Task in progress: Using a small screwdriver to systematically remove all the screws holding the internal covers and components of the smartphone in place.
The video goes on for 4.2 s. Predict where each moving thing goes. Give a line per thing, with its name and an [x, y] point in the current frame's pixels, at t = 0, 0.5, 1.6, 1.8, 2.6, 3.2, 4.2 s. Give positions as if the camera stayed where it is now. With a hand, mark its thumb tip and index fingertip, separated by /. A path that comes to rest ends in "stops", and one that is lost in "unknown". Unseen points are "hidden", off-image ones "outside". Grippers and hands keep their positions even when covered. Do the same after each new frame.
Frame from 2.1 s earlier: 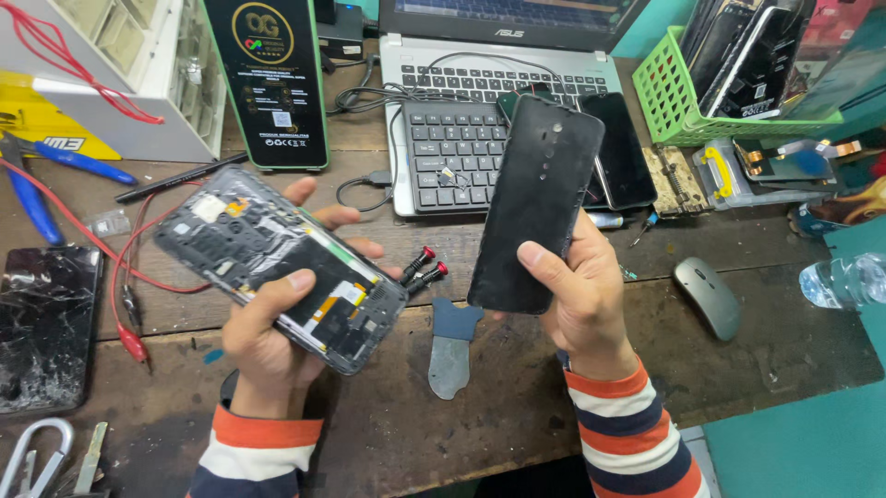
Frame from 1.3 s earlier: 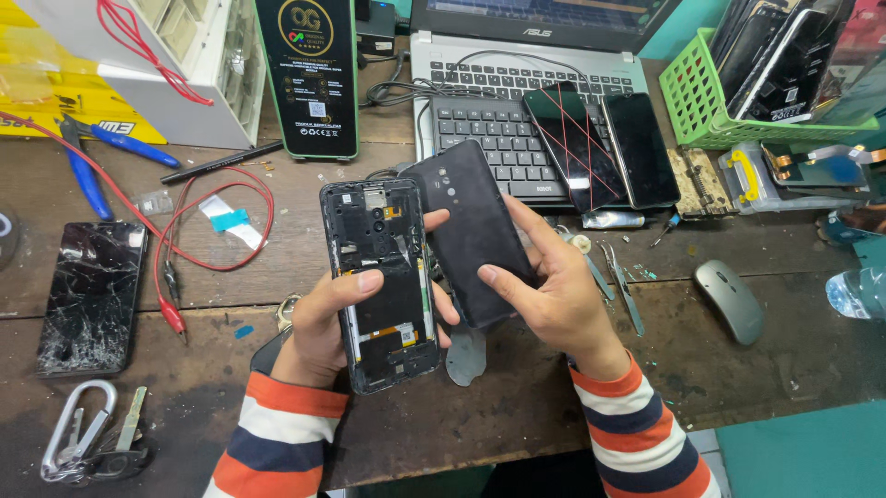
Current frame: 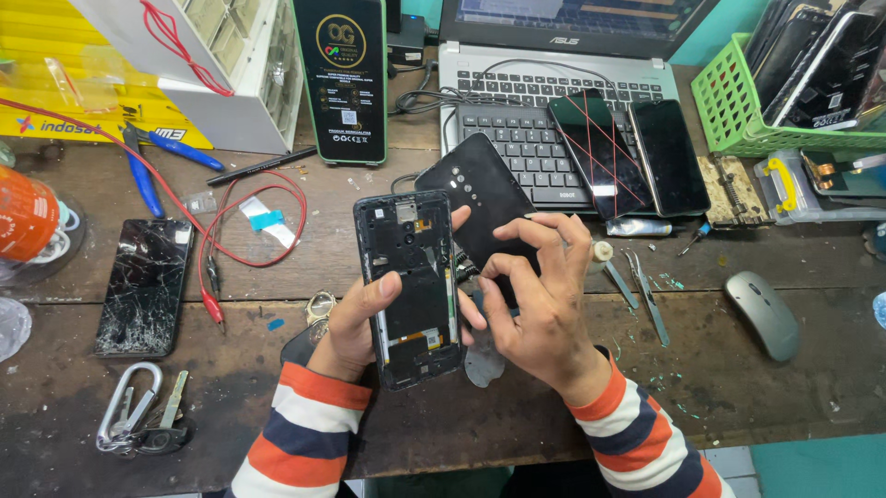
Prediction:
opened smartphone with exposed internals: [408, 289] [373, 267] [320, 254] [327, 254] [362, 282] [336, 265] [416, 317]
black phone back cover: [482, 214] [447, 190] [398, 171] [400, 172] [459, 212] [468, 353] [503, 345]
flat metal pry tool with blue grip: [483, 357] [483, 357] [495, 342] [493, 361] [564, 359] stops
left hand: [398, 283]/[461, 215] [344, 246]/[414, 184] [265, 233]/[366, 163] [293, 238]/[368, 163] [357, 310]/[424, 203] [342, 280]/[399, 183] [425, 318]/[464, 243]
right hand: [490, 275]/[492, 279] [538, 283]/[536, 286] [494, 368]/[488, 333] [482, 398]/[499, 344] [506, 261]/[517, 222] [534, 331]/[536, 329] [499, 382]/[511, 310]

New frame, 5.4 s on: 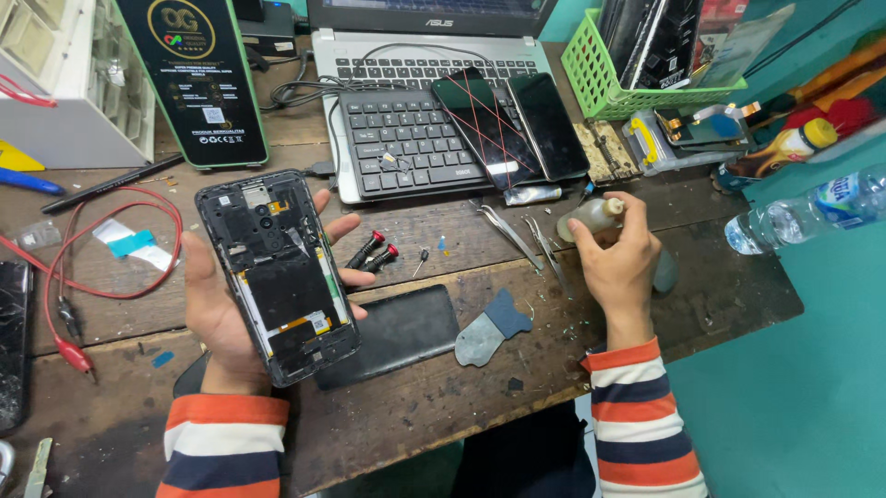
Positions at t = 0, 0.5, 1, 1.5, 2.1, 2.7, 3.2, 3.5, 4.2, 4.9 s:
opened smartphone with exposed internals: [277, 277] [210, 269] [118, 265] [290, 274] [287, 263] [261, 262] [273, 270] [282, 272] [290, 274] [294, 276]
small translucent bottle: [588, 220] [588, 220] [588, 220] [588, 220] [588, 220] [609, 218] [439, 214] stops
small blue screwdriver: [587, 190] [587, 190] [587, 190] [587, 190] [587, 190] [587, 190] [587, 190] [593, 196] [606, 210] [576, 262]
black screwdriver with red cap: [364, 252] [364, 252] [355, 259] [360, 245] [368, 223] stops
black screwdriver with red cap: [377, 261] [377, 261] [362, 269] [369, 256] [381, 233] stops
left hand: [184, 239]/[324, 195] [116, 247]/[248, 174] outside/[129, 162] [218, 233]/[345, 201] [222, 226]/[343, 191] [194, 234]/[314, 188] [203, 231]/[320, 193] [213, 228]/[330, 196] [227, 229]/[340, 202] [235, 236]/[341, 203]
right hand: [573, 224]/[606, 200] [573, 237]/[570, 232] [397, 262]/[383, 243] [367, 242]/[383, 227] [630, 232]/[676, 195] [596, 227]/[631, 196] [428, 232]/[444, 191] [574, 189]/[570, 183] [613, 238]/[606, 250] [653, 203]/[634, 216]

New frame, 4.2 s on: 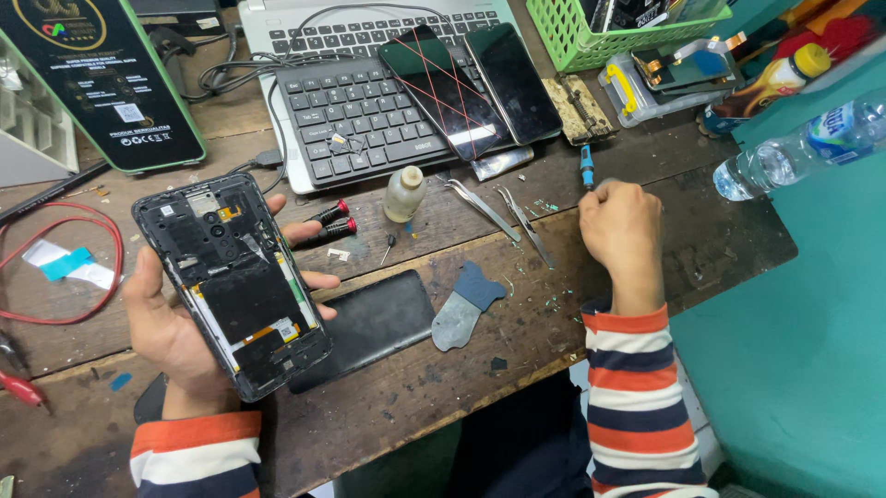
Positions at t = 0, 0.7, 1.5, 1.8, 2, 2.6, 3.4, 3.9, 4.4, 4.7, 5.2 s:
opened smartphone with exposed internals: [233, 285] [239, 286] [243, 283] [234, 284] [239, 284] [231, 238] [297, 275] [281, 270] [277, 275] [283, 280] [287, 280]
flat metal pry tool with blue grip: [467, 306] [467, 306] [467, 306] [464, 304] [485, 297] [441, 292] stops
small blue screwdriver: [587, 170] [553, 232] [485, 241] [495, 297] [510, 289] [371, 169] [408, 232] [413, 236] [418, 227] [417, 233] [408, 242]
left hand: [148, 245]/[281, 198] [158, 251]/[284, 198] [161, 246]/[294, 199] [150, 244]/[287, 195] [156, 240]/[291, 197] [131, 209]/[276, 181] [226, 230]/[286, 167] [168, 228]/[255, 156] [239, 255]/[261, 153] [282, 287]/[274, 163] [290, 285]/[285, 167]
right hand: [596, 199]/[590, 212] [630, 162]/[612, 177] [481, 248]/[474, 237] [470, 319]/[455, 274] [494, 314]/[478, 275] [410, 177]/[414, 156] [443, 232]/[455, 227] [447, 232]/[461, 225] [455, 228]/[470, 217] [452, 236]/[465, 228] [445, 241]/[452, 236]

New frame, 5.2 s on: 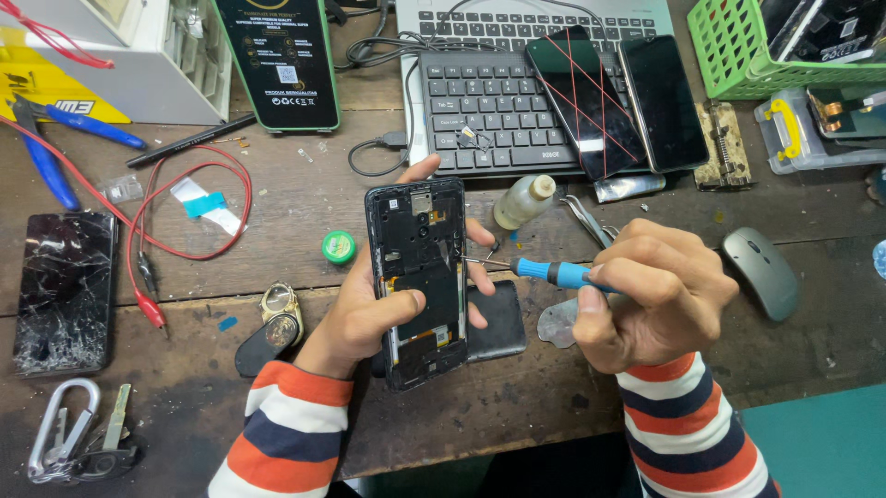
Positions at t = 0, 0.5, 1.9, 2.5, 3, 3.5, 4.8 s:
small blue screwdriver: [554, 273] [528, 260] [533, 255] stops
right hand: [591, 279]/[597, 274] [535, 262]/[550, 253] [539, 264]/[521, 243] [531, 255]/[524, 240] [530, 256]/[523, 239] [538, 260]/[530, 246] [556, 246]/[520, 252]

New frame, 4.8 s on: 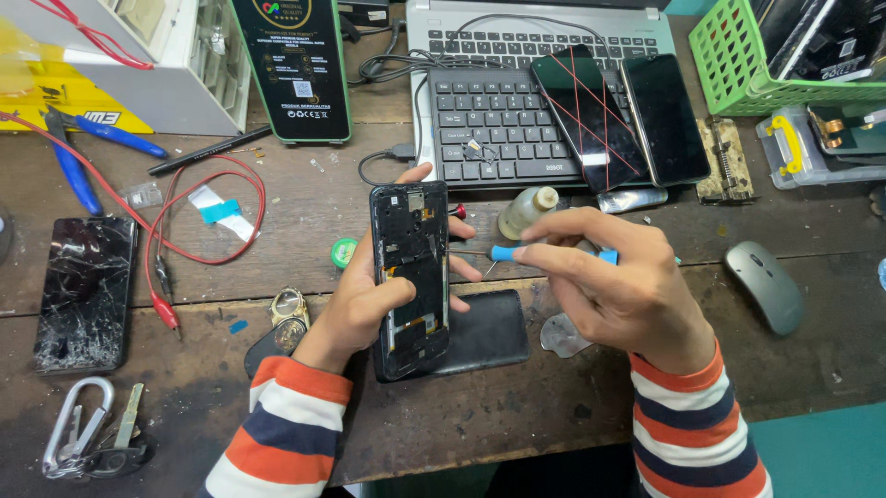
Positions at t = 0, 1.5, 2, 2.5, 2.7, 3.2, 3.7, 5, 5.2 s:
small blue screwdriver: [530, 255] [555, 241] [555, 240] [544, 244] [539, 245] [535, 237] [540, 240] [537, 237] [538, 233]
left hand: [422, 290]/[425, 172] [420, 292]/[437, 174] [423, 294]/[443, 177] [426, 297]/[438, 182] [425, 303]/[444, 185] [414, 300]/[430, 178] stops
right hand: [556, 251]/[522, 256] [554, 245]/[561, 232] [555, 245]/[561, 230] [532, 259]/[541, 221] [539, 250]/[536, 235] [534, 258]/[546, 208] [549, 246]/[538, 227] [541, 243]/[540, 224] [554, 240]/[535, 235]

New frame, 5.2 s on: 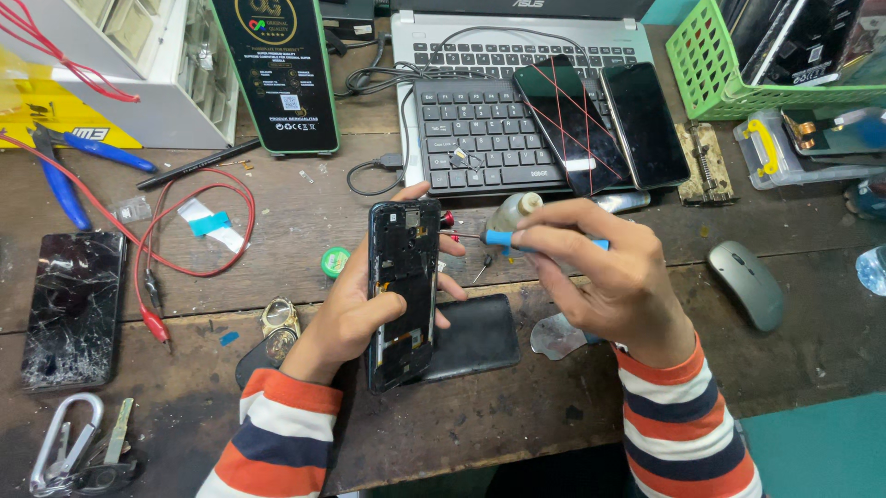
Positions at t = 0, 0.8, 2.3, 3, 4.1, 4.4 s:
small blue screwdriver: [523, 239] [523, 243] [524, 242] [542, 232] [533, 237] [532, 233]
right hand: [539, 246]/[520, 241] [524, 251]/[527, 225] [531, 245]/[523, 233] [554, 235]/[548, 220] [535, 242]/[536, 225] [532, 245]/[529, 214]

